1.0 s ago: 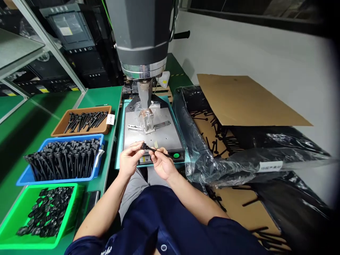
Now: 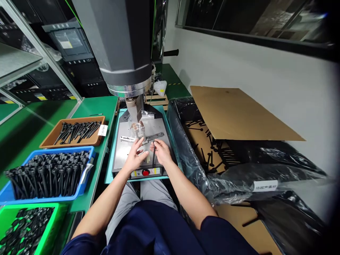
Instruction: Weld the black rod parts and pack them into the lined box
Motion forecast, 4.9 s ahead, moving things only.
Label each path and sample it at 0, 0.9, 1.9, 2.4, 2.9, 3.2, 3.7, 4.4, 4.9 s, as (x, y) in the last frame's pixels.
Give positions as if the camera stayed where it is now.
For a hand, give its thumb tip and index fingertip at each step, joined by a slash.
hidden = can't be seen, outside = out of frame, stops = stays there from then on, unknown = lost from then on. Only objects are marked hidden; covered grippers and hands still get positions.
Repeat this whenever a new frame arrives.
black plastic rod with rounded head: (154, 153) (143, 129) (139, 131) stops
left hand: (147, 152)/(142, 139) (136, 138)/(133, 133) (145, 138)/(142, 131) (147, 142)/(142, 130) (134, 165)/(132, 156) (122, 174)/(113, 164) (121, 174)/(113, 164) (149, 150)/(146, 135) (151, 141)/(147, 131)
right hand: (153, 142)/(155, 141) (139, 129)/(139, 124) (146, 120)/(150, 118) (147, 122)/(150, 120) (166, 144)/(168, 139) (171, 168)/(174, 159) (170, 169)/(175, 158) (170, 159)/(171, 154) (147, 135)/(146, 131)

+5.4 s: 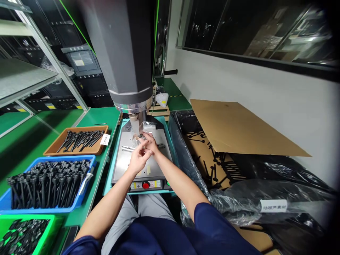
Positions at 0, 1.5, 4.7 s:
black plastic rod with rounded head: (142, 140) (135, 170) hidden
left hand: (152, 151)/(149, 140) (133, 178)/(135, 178) (85, 179)/(88, 174)
right hand: (141, 139)/(140, 133) (134, 180)/(141, 164) (161, 199)/(162, 196)

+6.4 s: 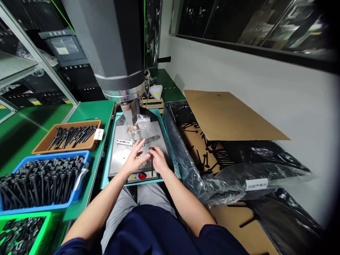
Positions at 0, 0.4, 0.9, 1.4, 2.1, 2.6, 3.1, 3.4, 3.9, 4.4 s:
black plastic rod with rounded head: (152, 158) (142, 144) (136, 135) stops
left hand: (149, 155)/(145, 140) (135, 142)/(132, 137) (128, 138)/(125, 133) (126, 136)/(124, 133) (129, 138)/(126, 134) (129, 140)/(126, 136) (128, 146)/(124, 140) (117, 161)/(112, 155) (118, 178)/(110, 169) (113, 177)/(107, 170)
right hand: (150, 150)/(152, 148) (139, 140)/(140, 136) (133, 131)/(135, 128) (133, 130)/(134, 127) (135, 129)/(133, 126) (142, 128)/(140, 127) (147, 133)/(147, 133) (156, 144)/(155, 142) (166, 172)/(171, 161) (166, 173)/(171, 162)

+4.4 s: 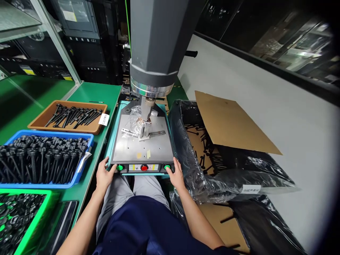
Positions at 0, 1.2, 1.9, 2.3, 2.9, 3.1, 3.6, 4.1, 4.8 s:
black plastic rod with rounded head: (144, 129) (144, 129) (145, 123) (150, 129) (160, 155) (148, 157) (122, 162) (123, 163) outside
left hand: (116, 164)/(110, 157) (146, 139)/(143, 131) (148, 134)/(146, 129) (147, 138)/(146, 132) (158, 171)/(159, 164) (147, 167)/(147, 167) (121, 165)/(125, 162) (122, 166)/(126, 164) (11, 171)/(11, 170)
right hand: (168, 167)/(174, 157) (154, 143)/(153, 138) (144, 120)/(143, 115) (153, 128)/(155, 123) (158, 159)/(164, 153) (142, 165)/(149, 156) (119, 168)/(120, 161) (124, 162)/(119, 161) (127, 167)/(123, 170)

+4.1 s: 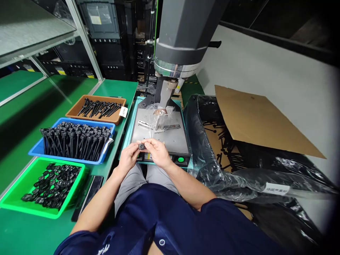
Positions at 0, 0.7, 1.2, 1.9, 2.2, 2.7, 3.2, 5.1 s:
black plastic rod with rounded head: (142, 147) (44, 141) (45, 142) hidden hidden hidden hidden hidden
left hand: (141, 150)/(144, 149) (56, 147)/(56, 147) (60, 152)/(57, 151) (145, 135)/(149, 141) (146, 131)/(147, 134) (137, 125)/(133, 122) (144, 119)/(148, 123) (116, 173)/(114, 170)
right hand: (145, 143)/(140, 143) (145, 150)/(141, 154) (163, 156)/(160, 159) (171, 107)/(170, 111) (171, 106)/(174, 104) (174, 110)/(177, 107) (173, 111)/(176, 107) unknown

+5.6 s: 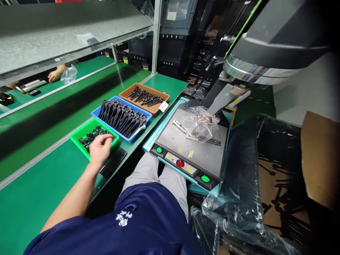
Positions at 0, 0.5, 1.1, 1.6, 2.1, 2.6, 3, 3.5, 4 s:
black plastic rod with rounded head: hidden hidden (157, 210) (152, 175) (156, 163) (165, 165) (166, 168) (150, 159) (162, 158)
small black plastic cap: hidden hidden hidden (103, 137) (109, 141) (110, 138) (110, 138) (144, 150) (160, 153)
left hand: (113, 141)/(113, 139) (109, 140)/(107, 139) (107, 143)/(108, 140) (103, 137)/(102, 137) (110, 141)/(109, 142) (110, 140)/(109, 137) (111, 139)/(109, 136) (143, 152)/(144, 147) (158, 155)/(161, 152)

